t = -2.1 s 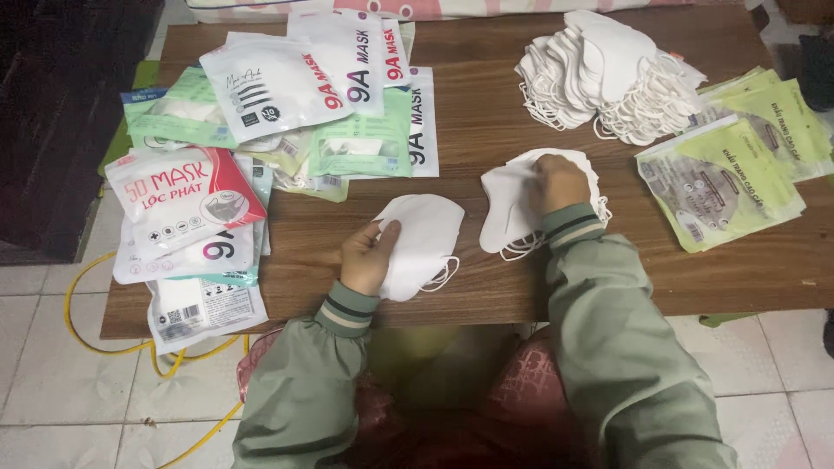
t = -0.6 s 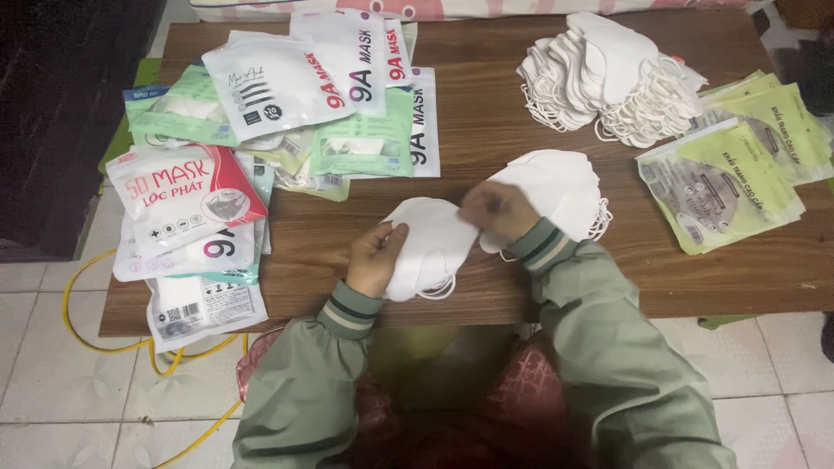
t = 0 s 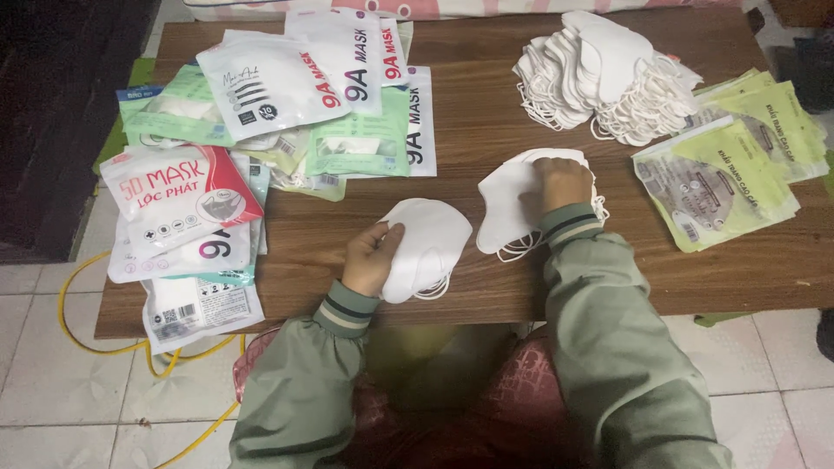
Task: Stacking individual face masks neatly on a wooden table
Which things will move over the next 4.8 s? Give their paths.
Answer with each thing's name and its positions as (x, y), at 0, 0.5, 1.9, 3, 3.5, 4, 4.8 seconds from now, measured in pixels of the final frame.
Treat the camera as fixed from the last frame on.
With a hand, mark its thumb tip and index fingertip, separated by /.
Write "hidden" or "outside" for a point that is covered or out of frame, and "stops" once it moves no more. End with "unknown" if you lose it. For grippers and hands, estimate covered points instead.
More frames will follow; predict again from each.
white folded face mask: (427, 246) (412, 239) hidden hidden hidden hidden hidden
white folded face mask: (521, 198) (491, 190) (429, 247) hidden hidden hidden hidden
white folded face mask: hidden hidden (518, 200) (431, 242) (432, 246) (432, 253) hidden
white folded face mask: hidden hidden hidden (555, 189) (549, 192) (552, 191) (434, 225)
right hand: (527, 193)/(536, 164) (502, 187)/(510, 175) (520, 200)/(540, 160) (449, 213)/(455, 209) (545, 176)/(561, 153) (555, 183)/(577, 146) (461, 200)/(467, 197)

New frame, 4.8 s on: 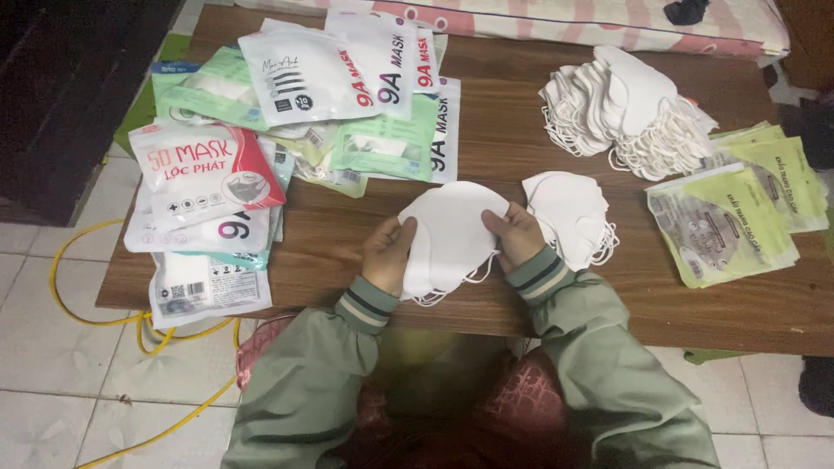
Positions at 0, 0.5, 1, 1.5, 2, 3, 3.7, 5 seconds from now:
white folded face mask: (456, 232) (442, 238) (446, 254) (443, 250) (440, 248) hidden hidden hidden
white folded face mask: (568, 212) (568, 212) (568, 212) (568, 212) (569, 217) (451, 232) (442, 236) hidden
white folded face mask: hidden hidden hidden hidden hidden (571, 204) (556, 216) (455, 233)
left hand: (411, 222)/(415, 218) (414, 221)/(416, 215) (434, 238)/(440, 228) (428, 234)/(434, 225) (430, 232)/(433, 222) (436, 203)/(441, 207) (426, 207)/(431, 214) (438, 210)/(443, 219)
right hand: (483, 212)/(488, 210) (461, 224)/(473, 217) (480, 213)/(478, 205) (545, 206)/(575, 154) (575, 181)/(582, 176) (498, 189)/(496, 185) (542, 208)/(572, 165) (466, 212)/(477, 209)

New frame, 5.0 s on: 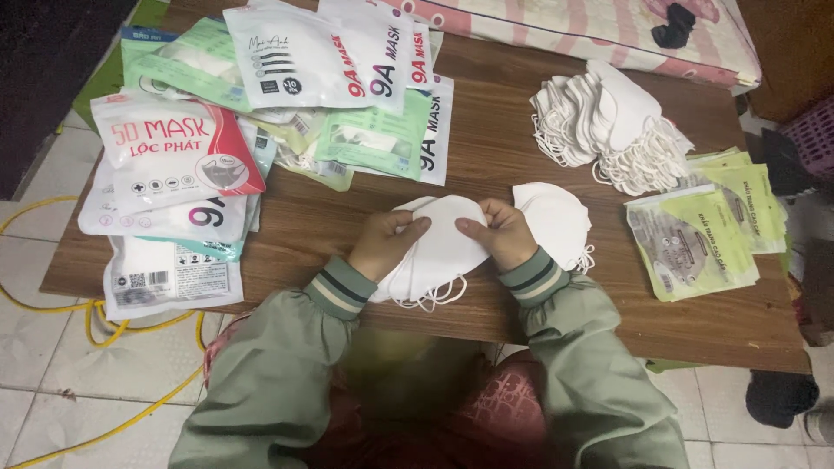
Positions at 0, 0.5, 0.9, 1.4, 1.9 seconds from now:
right hand: (458, 221)/(468, 219) (536, 224)/(552, 190) (532, 227)/(551, 193) (530, 227)/(555, 204) (537, 224)/(544, 197)

